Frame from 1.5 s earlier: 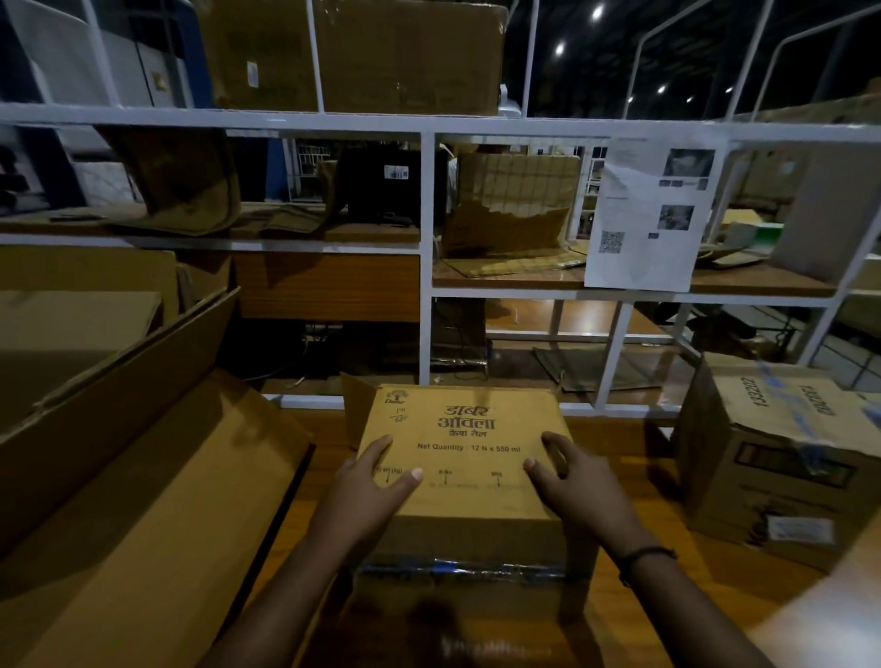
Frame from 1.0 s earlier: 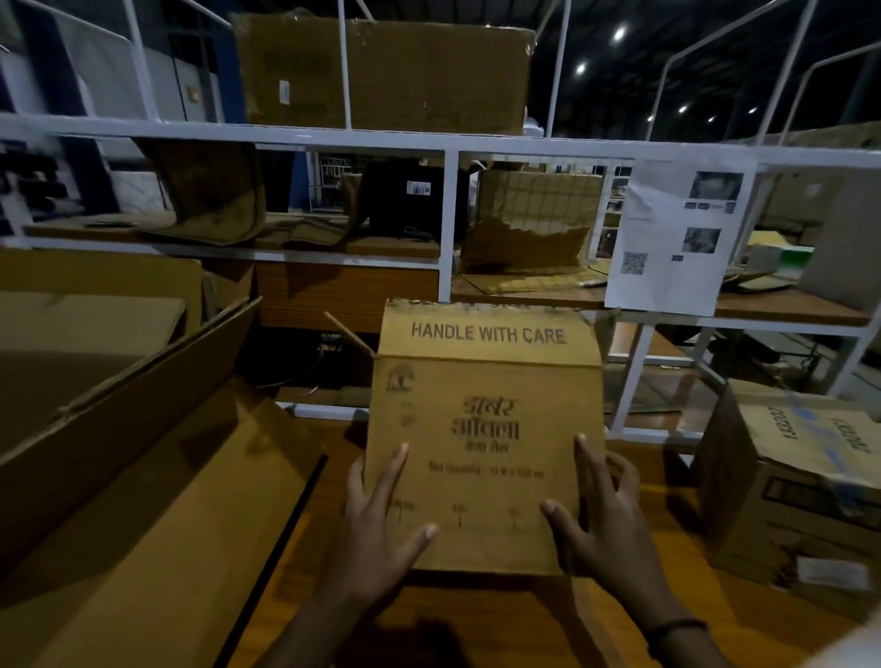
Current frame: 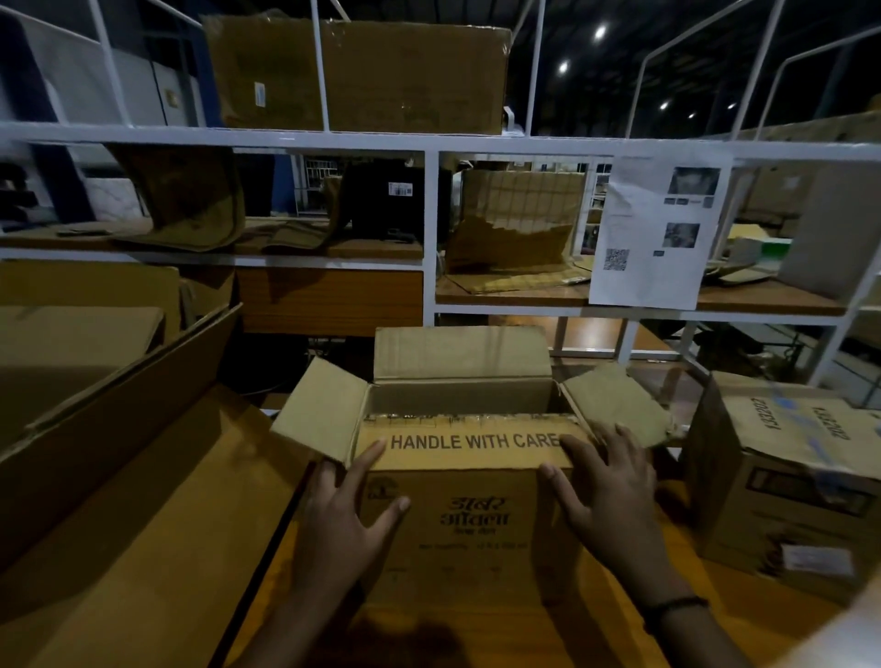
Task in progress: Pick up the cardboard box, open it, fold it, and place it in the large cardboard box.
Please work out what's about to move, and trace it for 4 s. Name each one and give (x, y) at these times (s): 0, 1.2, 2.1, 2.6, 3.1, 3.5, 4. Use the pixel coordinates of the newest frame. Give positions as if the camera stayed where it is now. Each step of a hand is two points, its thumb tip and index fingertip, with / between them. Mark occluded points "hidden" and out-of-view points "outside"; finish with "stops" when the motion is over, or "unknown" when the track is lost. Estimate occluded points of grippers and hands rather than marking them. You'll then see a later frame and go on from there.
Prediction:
Dabur Amla yellow-brown cardboard box: (468, 482) (450, 277) outside outside outside outside outside
left hand: (406, 501)/(377, 435) (388, 365)/(347, 231) outside outside outside outside outside
right hand: (549, 468)/(563, 436) (515, 332)/(534, 262) (18, 199)/(69, 61) outside outside outside outside

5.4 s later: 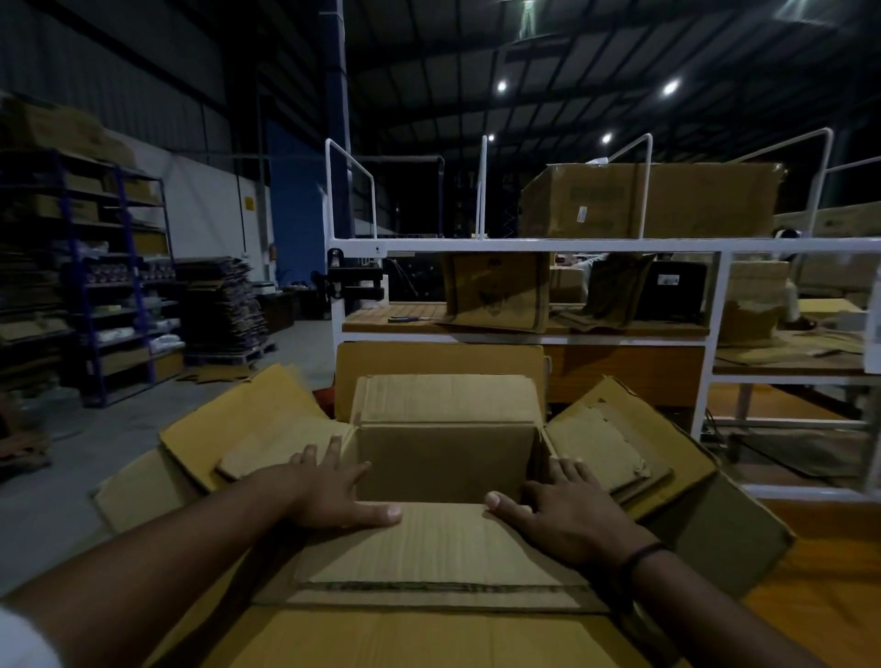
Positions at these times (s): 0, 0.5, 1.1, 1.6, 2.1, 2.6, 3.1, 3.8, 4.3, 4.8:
Dabur Amla yellow-brown cardboard box: (443, 475) (442, 476) (432, 475) (459, 463) (459, 463) hidden hidden hidden hidden hidden
left hand: (398, 513)/(368, 457) (396, 521)/(362, 447) (396, 522)/(352, 447) (424, 476)/(379, 425) (653, 390)/(615, 350) outside/(859, 407) outside outside outside outside
right hand: (490, 492)/(519, 490) (472, 483)/(497, 454) (466, 468)/(490, 423) (500, 427)/(520, 388) (683, 416)/(695, 362) outside outside outside outside outside

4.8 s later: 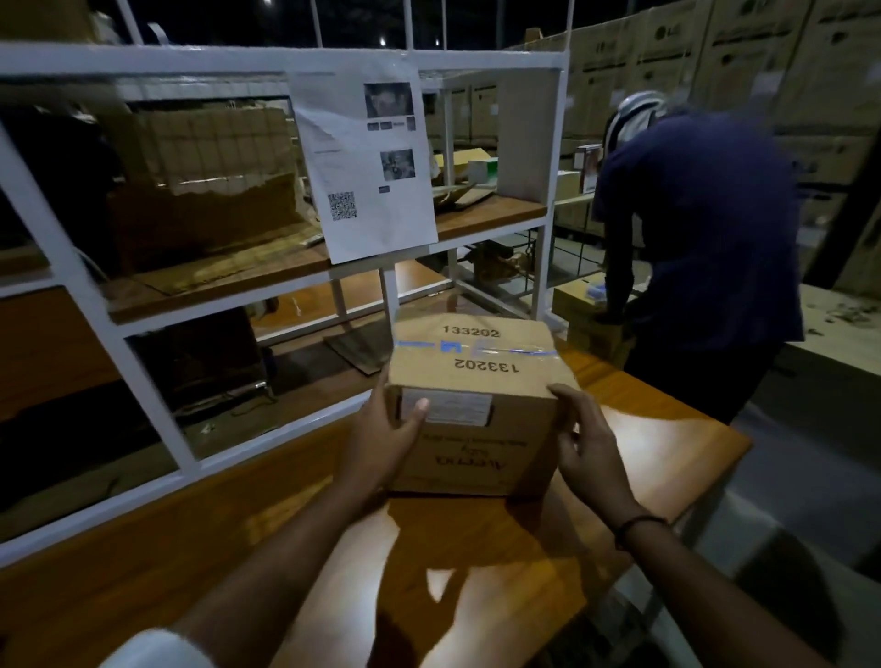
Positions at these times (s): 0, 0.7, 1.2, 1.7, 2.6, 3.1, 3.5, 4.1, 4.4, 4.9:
Aveeno Baby small cardboard box: (475, 402) (281, 529) (247, 532) (234, 601) (208, 609) (200, 597) (215, 599) (186, 619) (191, 607) (203, 600)
left hand: (427, 400)/(400, 368) (232, 624)/(166, 598) (203, 666)/(125, 626) outside/(98, 643) (78, 571)/(49, 539) (108, 551)/(122, 529) (115, 544)/(131, 528) outside/(77, 553) (56, 587)/(24, 532) (179, 549)/(175, 498)
right hand: (560, 432)/(553, 387) (378, 528)/(408, 445) (336, 554)/(367, 467) (314, 586)/(358, 477) (272, 519)/(300, 432) (269, 498)/(280, 483) (372, 533)/(334, 507) (306, 501)/(333, 428) (317, 507)/(305, 487) (240, 521)/(243, 475)

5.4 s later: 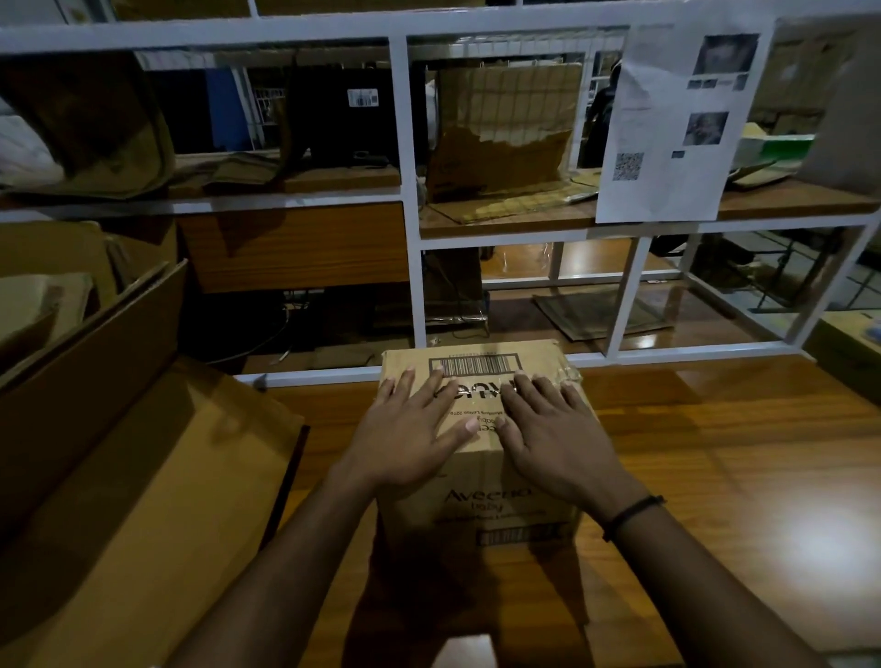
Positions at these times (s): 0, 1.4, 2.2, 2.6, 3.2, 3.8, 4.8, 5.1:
Aveeno Baby small cardboard box: (478, 448) (484, 448) (481, 454) (484, 457) (491, 458) (487, 443) (494, 464) (487, 472)
left hand: (474, 421)/(459, 375) (482, 419)/(458, 372) (482, 411)/(446, 345) (482, 412)/(449, 345) (493, 407)/(466, 374) (495, 468)/(476, 428) (459, 427)/(446, 442) (475, 431)/(468, 423)
right hand: (500, 413)/(504, 376) (485, 403)/(492, 378) (483, 399)/(497, 357) (483, 403)/(497, 365) (500, 396)/(524, 382) (518, 464)/(517, 424) (540, 422)/(559, 384) (546, 414)/(558, 399)

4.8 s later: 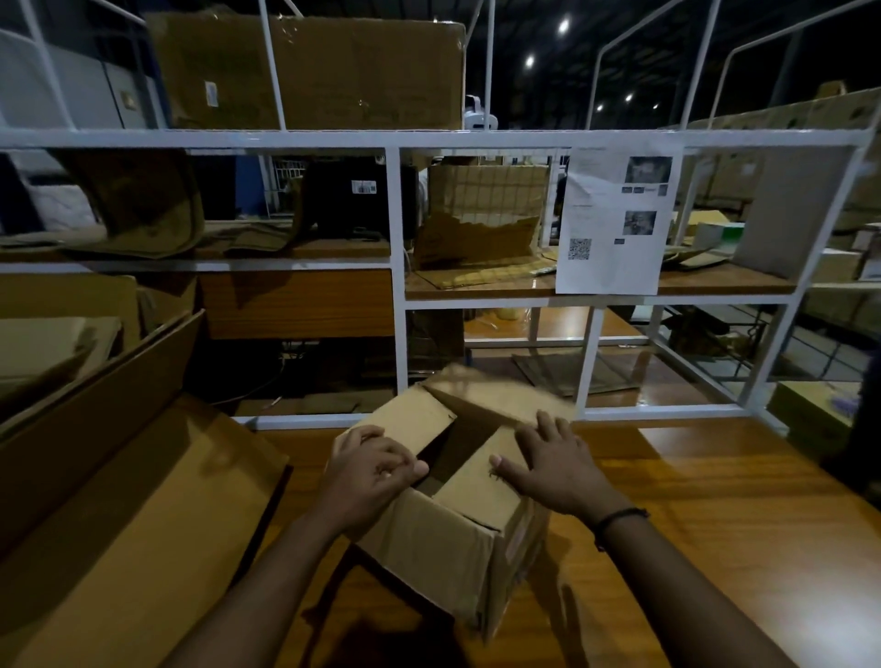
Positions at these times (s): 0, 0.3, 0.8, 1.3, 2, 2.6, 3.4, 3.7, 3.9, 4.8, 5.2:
Aveeno Baby small cardboard box: (452, 496) (443, 501) (456, 482) (439, 471) (461, 479) (462, 484) (451, 466) (452, 460) (452, 461) (407, 323) (298, 239)
left hand: (421, 459)/(412, 476) (432, 461)/(430, 457) (476, 504)/(438, 398) (466, 502)/(468, 468) (451, 464)/(430, 499) (465, 500)/(429, 501) (335, 472)/(324, 475) (375, 502)/(352, 465) (393, 520)/(361, 468) (346, 386)/(337, 280) (215, 313)/(199, 167)
right hand: (492, 458)/(514, 428) (494, 449)/(513, 441) (518, 434)/(527, 413) (506, 478)/(500, 451) (526, 479)/(523, 445) (524, 493)/(546, 455) (600, 408)/(585, 402) (529, 470)/(546, 438) (495, 529)/(517, 462) (447, 374)/(459, 308) (355, 308)/(370, 227)

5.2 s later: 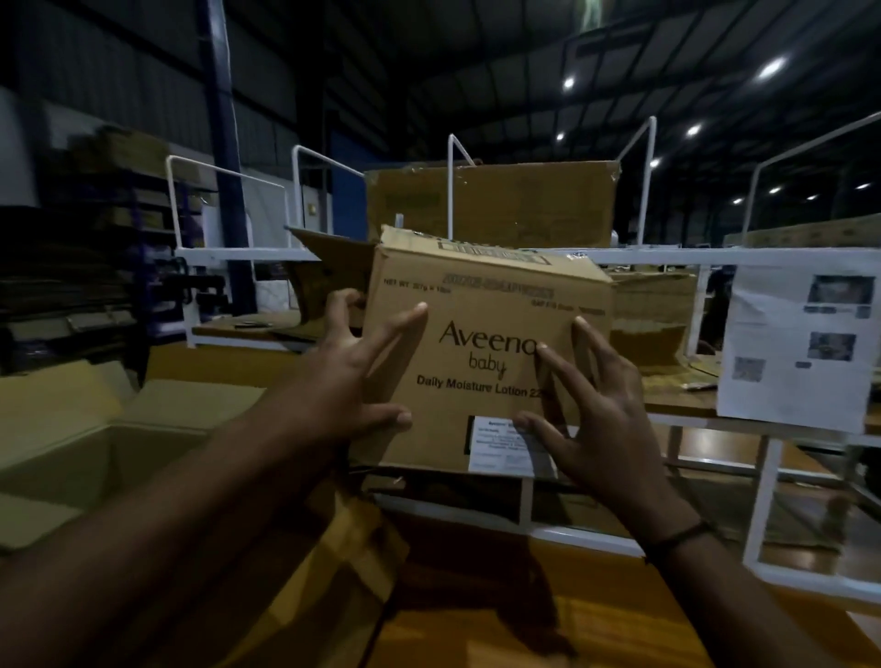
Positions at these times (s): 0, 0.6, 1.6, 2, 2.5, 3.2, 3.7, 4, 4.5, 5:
Aveeno Baby small cardboard box: (482, 358) (190, 322) (38, 401) (44, 405) (91, 413) (46, 419) (35, 437) (35, 444) (39, 453) (48, 462)
left hand: (406, 415)/(420, 301) (114, 371)/(117, 261) outside outside (11, 480)/(41, 423) outside/(10, 328) outside/(3, 384) outside outside outside
right hand: (523, 423)/(543, 349) (234, 386)/(262, 319) (78, 477)/(79, 382) (82, 483)/(96, 375) (86, 502)/(135, 455) (91, 379)/(144, 352) (81, 438)/(130, 405) (75, 467)/(123, 436) (67, 499)/(110, 484) (69, 512)/(124, 497)

